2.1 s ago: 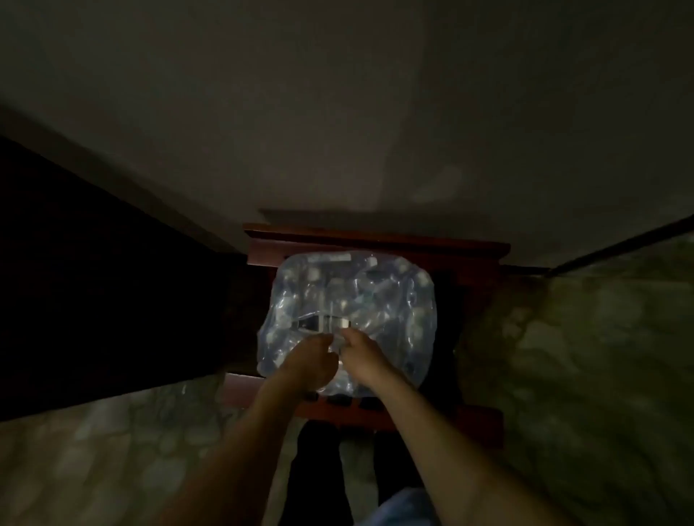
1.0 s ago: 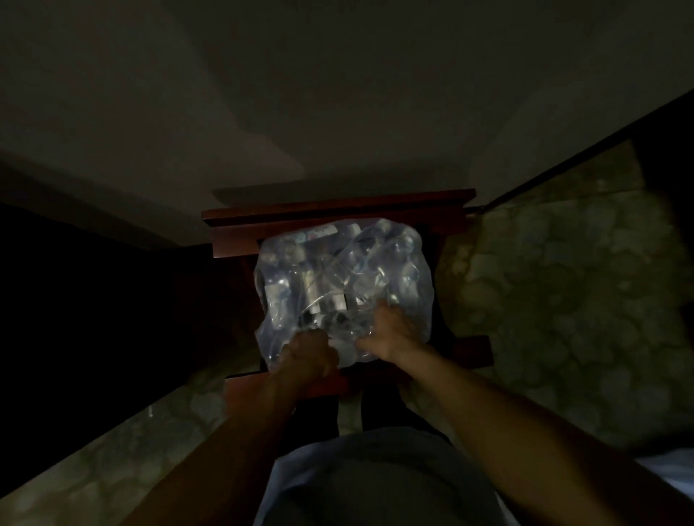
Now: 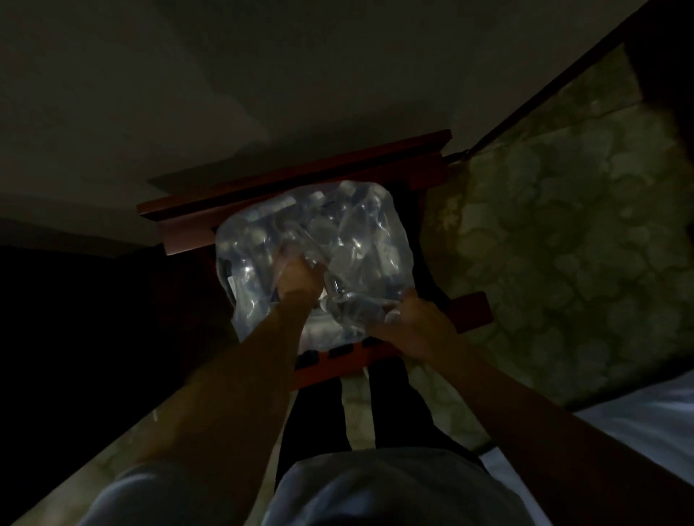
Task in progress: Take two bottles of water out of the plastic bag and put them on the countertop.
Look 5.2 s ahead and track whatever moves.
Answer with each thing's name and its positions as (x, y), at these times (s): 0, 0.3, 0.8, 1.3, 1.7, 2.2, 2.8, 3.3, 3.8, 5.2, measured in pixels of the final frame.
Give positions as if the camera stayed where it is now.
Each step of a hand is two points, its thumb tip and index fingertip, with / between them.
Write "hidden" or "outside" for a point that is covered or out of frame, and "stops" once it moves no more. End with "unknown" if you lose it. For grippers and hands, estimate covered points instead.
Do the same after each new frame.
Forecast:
clear water bottle with white cap: hidden (319, 258) (304, 344) (70, 413) hidden hidden hidden hidden hidden hidden
clear water bottle with white cap: (367, 311) (366, 314) (349, 335) (157, 454) hidden hidden hidden hidden hidden hidden
left hand: (325, 256)/(303, 259) (335, 271)/(319, 274) (315, 327)/(304, 341) (72, 440)/(117, 413) unknown
right hand: (356, 322)/(390, 294) (353, 320)/(383, 304) (338, 336)/(346, 295) (112, 381)/(206, 345) unknown

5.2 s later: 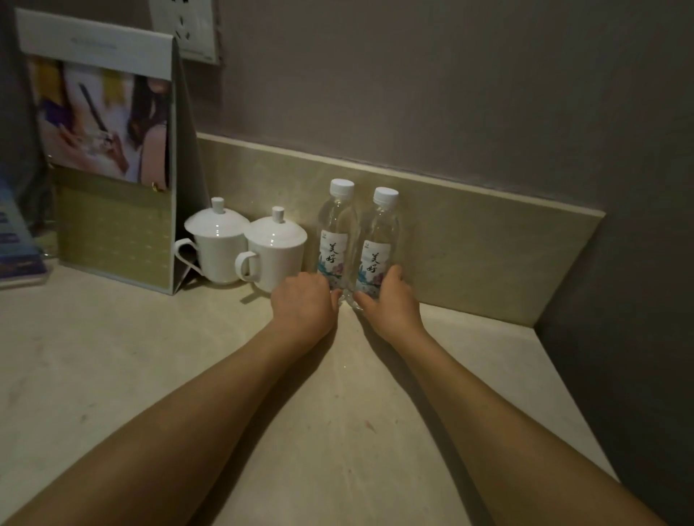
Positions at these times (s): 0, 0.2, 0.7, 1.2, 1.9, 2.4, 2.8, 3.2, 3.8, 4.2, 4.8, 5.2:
clear water bottle with white cap: (334, 242) (331, 241) (325, 238) (328, 239) (318, 242) (318, 242) hidden hidden hidden hidden hidden hidden
left hand: (338, 284)/(314, 287) (334, 284)/(312, 287) (328, 282)/(307, 285) (326, 282)/(306, 282) (380, 302)/(367, 313) outside outside outside outside outside outside outside
right hand: (355, 291)/(382, 276) (352, 290)/(378, 277) (346, 288)/(372, 274) (348, 287)/(375, 274) (412, 299)/(435, 291) outside outside outside outside outside outside outside

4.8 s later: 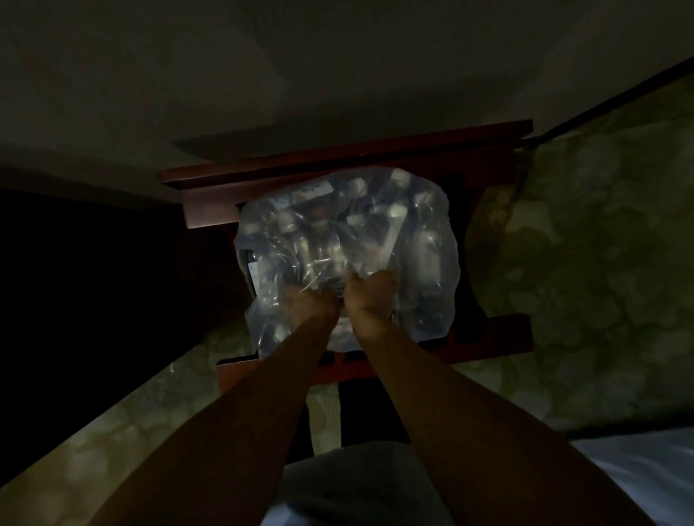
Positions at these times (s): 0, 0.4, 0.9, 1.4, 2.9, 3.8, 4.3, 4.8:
left hand: (328, 286)/(307, 292) (316, 280)/(316, 298) (333, 279)/(333, 286) (332, 285)/(329, 288) (315, 330)/(335, 337) unknown
right hand: (348, 264)/(384, 268) (343, 281)/(361, 280) (347, 282)/(355, 284) (342, 283)/(350, 290) (360, 319)/(362, 331) unknown

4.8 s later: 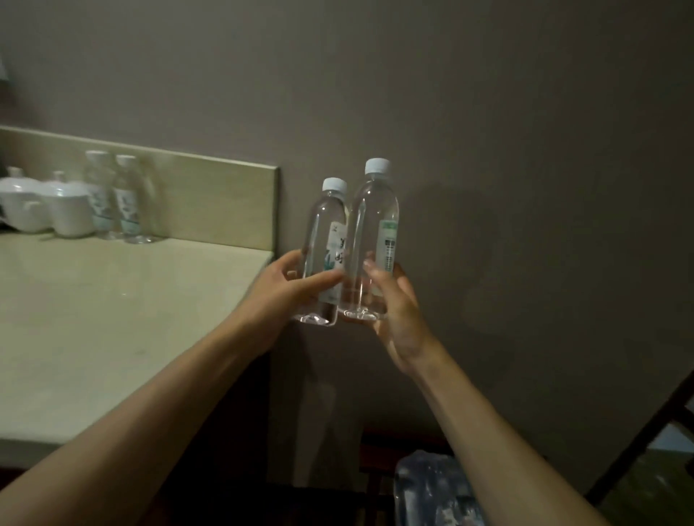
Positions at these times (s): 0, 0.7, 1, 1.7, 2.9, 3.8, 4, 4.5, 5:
clear water bottle with white cap: (324, 252) (157, 253) (152, 244) (150, 219) (164, 208) (167, 205) (166, 204) stops
clear water bottle with white cap: (371, 240) (196, 242) (197, 246) (188, 227) (190, 211) stops
left hand: (344, 273)/(336, 257) (167, 279)/(174, 258) (163, 267)/(167, 235) (162, 247)/(153, 224) (162, 234)/(158, 238) (162, 236)/(158, 238) (161, 236)/(155, 239) (156, 237)/(155, 237) (161, 239)/(154, 243)
right hand: (360, 266)/(357, 258) (169, 273)/(189, 261) (171, 275)/(199, 256) (169, 256)/(197, 241) (173, 235)/(198, 229) stops

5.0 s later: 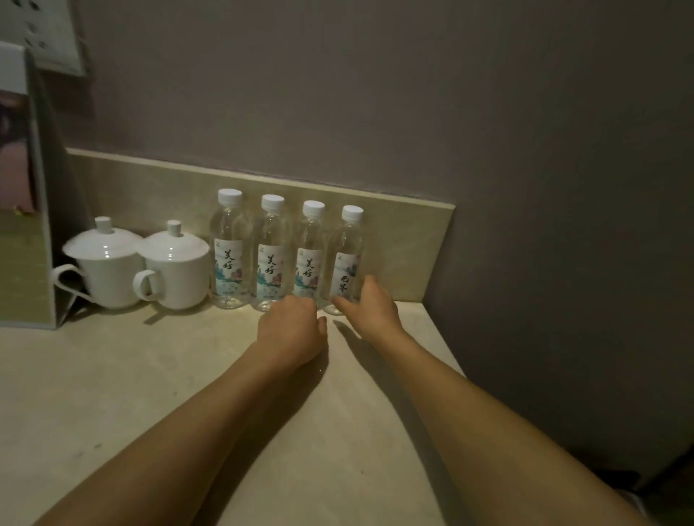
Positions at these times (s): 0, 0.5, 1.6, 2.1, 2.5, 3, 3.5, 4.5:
left hand: (324, 311)/(307, 313) (523, 339)/(500, 334) outside/(676, 472) (648, 509)/(635, 523) outside outside outside outside
right hand: (334, 295)/(358, 286) (559, 323)/(558, 315) outside (670, 508)/(667, 504) outside outside outside outside

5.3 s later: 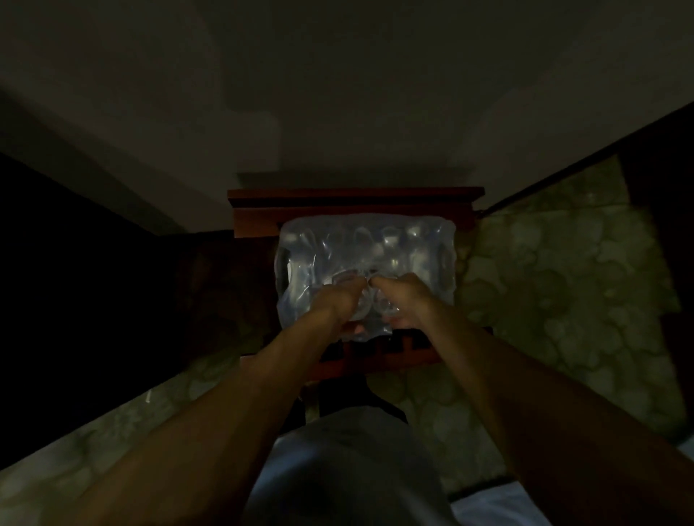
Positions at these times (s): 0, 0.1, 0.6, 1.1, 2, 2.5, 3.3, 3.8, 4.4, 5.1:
clear water bottle with white cap: (356, 300) (358, 303) (368, 330) (377, 282) hidden hidden hidden hidden hidden hidden
clear water bottle with white cap: (385, 300) (390, 299) (423, 314) (437, 266) hidden hidden hidden hidden hidden hidden
left hand: (367, 278)/(365, 293) (373, 275)/(376, 291) (395, 329)/(395, 323) (398, 347)/(422, 319) unknown
right hand: (367, 278)/(373, 289) (368, 274)/(379, 289) (404, 290)/(406, 319) (428, 290)/(418, 275) unknown

